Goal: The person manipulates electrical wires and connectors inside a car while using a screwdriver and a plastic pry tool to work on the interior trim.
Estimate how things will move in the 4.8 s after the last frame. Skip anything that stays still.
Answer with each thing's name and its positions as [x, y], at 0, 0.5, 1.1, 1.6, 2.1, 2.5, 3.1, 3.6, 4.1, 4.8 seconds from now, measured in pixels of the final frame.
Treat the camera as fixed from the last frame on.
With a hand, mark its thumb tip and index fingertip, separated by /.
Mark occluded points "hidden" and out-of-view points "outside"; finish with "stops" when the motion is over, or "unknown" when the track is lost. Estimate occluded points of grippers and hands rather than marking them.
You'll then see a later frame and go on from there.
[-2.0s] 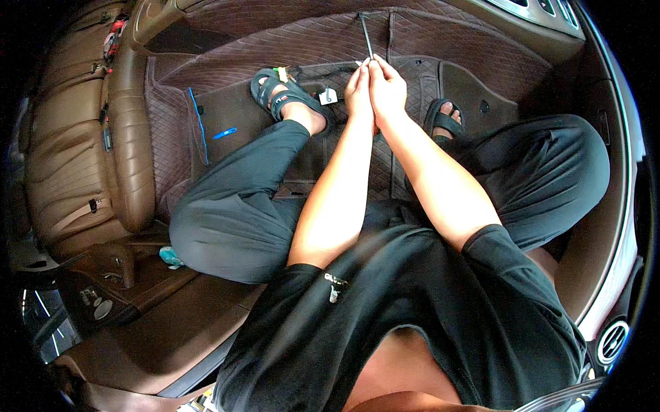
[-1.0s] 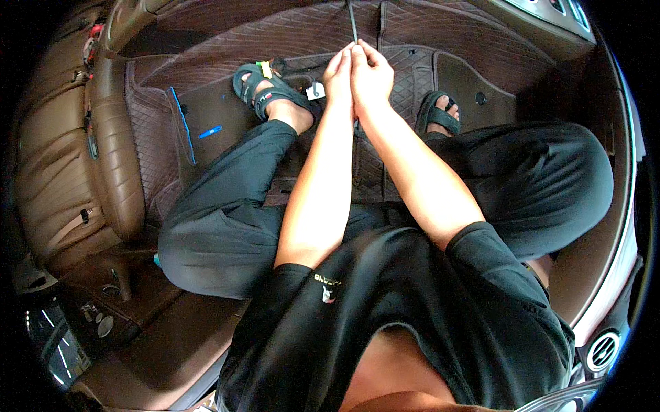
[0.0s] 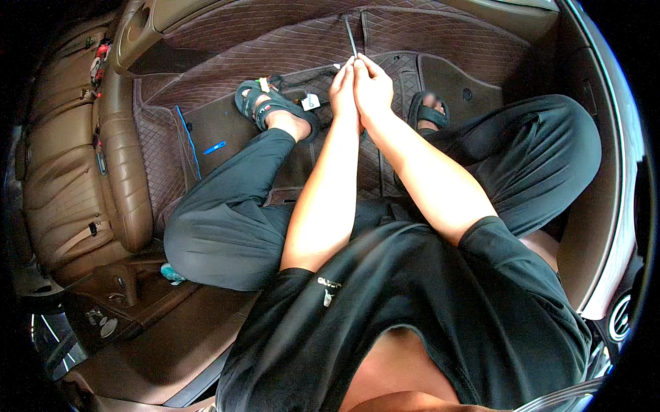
green-handled screwdriver: [355, 55] [358, 52] [354, 51] [372, 39] [362, 51] [366, 44] [356, 41] [340, 46] [340, 48] [349, 43]
left hand: [350, 63]/[356, 56] [350, 61]/[357, 54] [348, 51]/[354, 46] [364, 41]/[369, 37] [357, 55]/[365, 50] [359, 49]/[367, 44] [350, 43]/[356, 38] [337, 50]/[341, 45] [336, 53]/[338, 47] [344, 47]/[348, 43]
right hand: [361, 62]/[361, 57] [362, 60]/[362, 56] [356, 52]/[358, 48] [371, 40]/[368, 41] [367, 54]/[363, 51] [369, 48]/[365, 45] [362, 46]/[354, 43] [347, 50]/[341, 47] [346, 52]/[342, 50] [355, 48]/[348, 46]

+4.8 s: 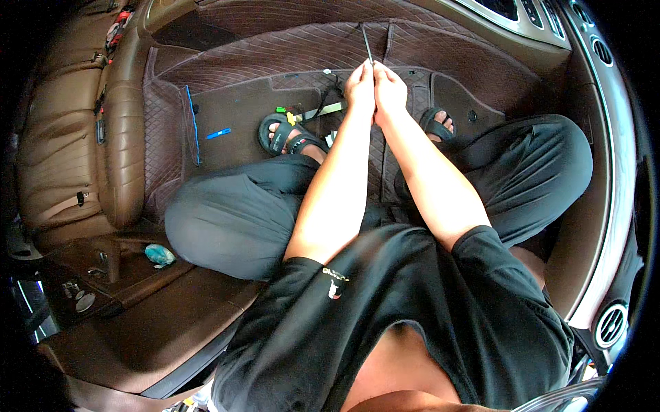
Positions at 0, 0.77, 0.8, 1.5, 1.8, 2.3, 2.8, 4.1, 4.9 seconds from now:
green-handled screwdriver: [371, 60] [372, 62] [374, 62] [375, 62] [373, 65] [375, 64] [370, 62] [325, 64] [320, 59]
left hand: [365, 63]/[369, 60] [368, 64]/[370, 61] [369, 65]/[371, 61] [371, 66]/[373, 62] [369, 69]/[372, 64] [370, 66]/[372, 63] [365, 49]/[357, 44] [279, 47]/[283, 46] [309, 43]/[320, 48]
right hand: [376, 66]/[369, 62] [380, 68]/[373, 64] [380, 68]/[373, 64] [381, 68]/[375, 65] [380, 71]/[375, 67] [380, 68]/[375, 65] [382, 72]/[375, 76] [331, 69]/[331, 70] [319, 59]/[316, 66]

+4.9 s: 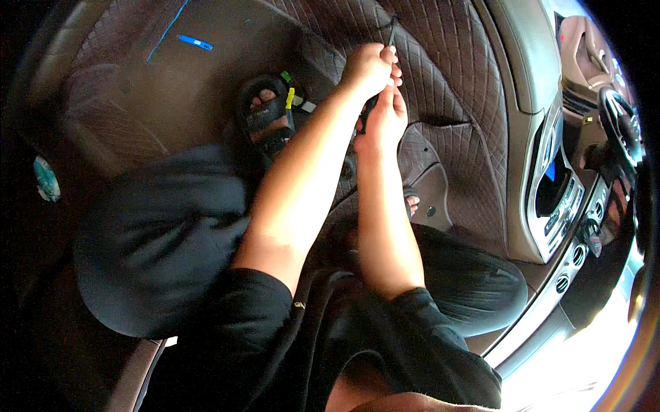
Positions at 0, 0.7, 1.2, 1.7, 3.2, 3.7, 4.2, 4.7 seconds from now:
green-handled screwdriver: [387, 74] [385, 77] [383, 71] [383, 77] [393, 81] [382, 69] [386, 82] [404, 101]
left hand: [392, 49]/[394, 61] [394, 45]/[396, 60] [392, 37]/[392, 53] [388, 41]/[392, 59] [400, 33]/[394, 51] [394, 26]/[387, 40] [401, 42]/[396, 61] [405, 33]/[402, 23]
right hand: [391, 80]/[378, 79] [397, 79]/[383, 77] [388, 70]/[378, 63] [393, 83]/[382, 76] [399, 77]/[387, 70] [396, 64]/[381, 61] [400, 83]/[386, 82] [407, 107]/[396, 102]

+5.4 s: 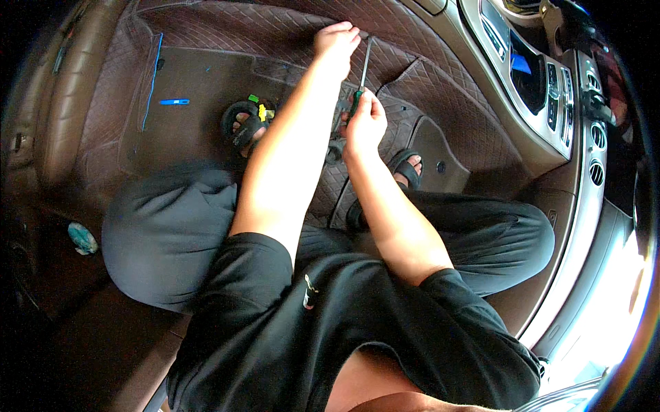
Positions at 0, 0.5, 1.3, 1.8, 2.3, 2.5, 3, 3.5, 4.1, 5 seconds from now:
green-handled screwdriver: [362, 84] [357, 80] [353, 80] [357, 76] [372, 93] [378, 91] [373, 92] stops
left hand: [355, 31]/[352, 22] [360, 48]/[366, 56] [365, 41]/[362, 60] [365, 37]/[357, 43] [371, 35]/[366, 29] [371, 36]/[370, 31] [379, 55]/[383, 67] [384, 61]/[387, 78] [386, 61]/[388, 78] [379, 60]/[377, 76]
right hand: [369, 92]/[359, 90] [366, 85]/[357, 84] [361, 79]/[359, 71] [360, 78]/[355, 73] [376, 102]/[371, 95] [380, 102]/[377, 95] [378, 100]/[373, 94] [378, 102]/[372, 95] [380, 100]/[376, 93] [377, 102]/[370, 98]

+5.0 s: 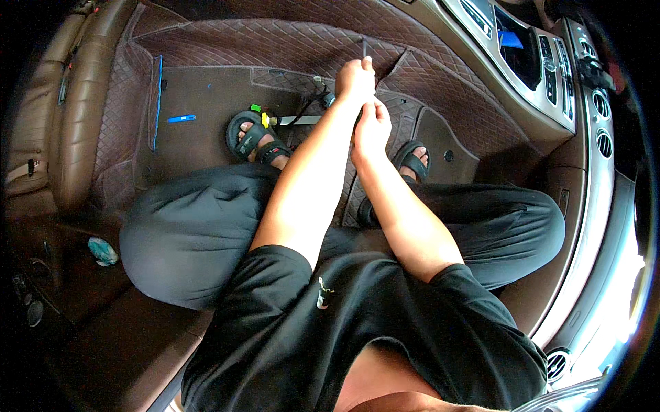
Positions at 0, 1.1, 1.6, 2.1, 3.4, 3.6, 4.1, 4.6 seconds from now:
green-handled screwdriver: [363, 88] [347, 118] [340, 130] [352, 129] [342, 104] [325, 103] [409, 134] [493, 155]
small blue plastic pry tool: [181, 118] [181, 118] [181, 118] [181, 118] [181, 118] [181, 118] [183, 122] [180, 134]
left hand: [366, 56]/[368, 72] [388, 49]/[387, 42] [262, 85]/[258, 83] [293, 111]/[294, 103] [303, 100]/[302, 88] [151, 11]/[145, 9] [178, 137]/[178, 118] [178, 142]/[174, 136]
right hand: [369, 97]/[361, 94] [353, 124]/[355, 124] [332, 140]/[343, 135] [346, 138]/[357, 134] [343, 107]/[352, 112] [316, 117]/[327, 111] [432, 138]/[423, 126] [503, 185]/[490, 162]

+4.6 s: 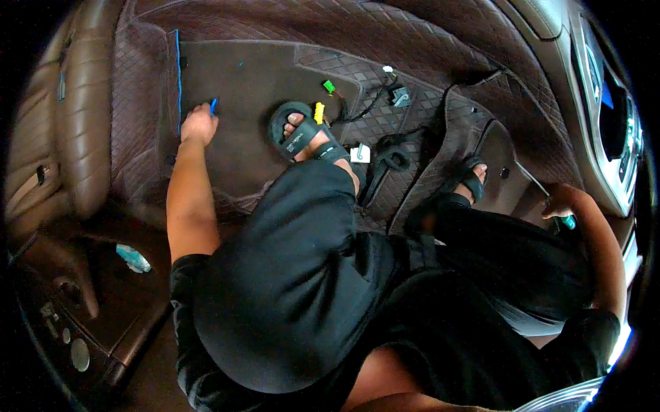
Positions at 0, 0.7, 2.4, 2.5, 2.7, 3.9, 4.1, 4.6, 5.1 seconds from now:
green-handled screwdriver: [546, 192] [504, 217] stops
small blue plastic pry tool: [212, 108] [186, 109] [289, 122] [281, 120] hidden hidden hidden hidden hidden
brown quilted mat strip with blue edge: [174, 80] [179, 71] [366, 147] [360, 146] [374, 150] [569, 233] [538, 188] [530, 182] hidden
left hand: [211, 116]/[205, 109] [190, 111]/[180, 104] [282, 132]/[288, 120] [275, 133]/[280, 122] [298, 154]/[295, 145] [537, 229]/[554, 187] [531, 187]/[571, 124] [419, 209]/[467, 148] [396, 245]/[444, 207]
right hand: [545, 224]/[539, 194] [553, 195]/[553, 169] [558, 136]/[552, 105] [565, 136]/[558, 101] unknown

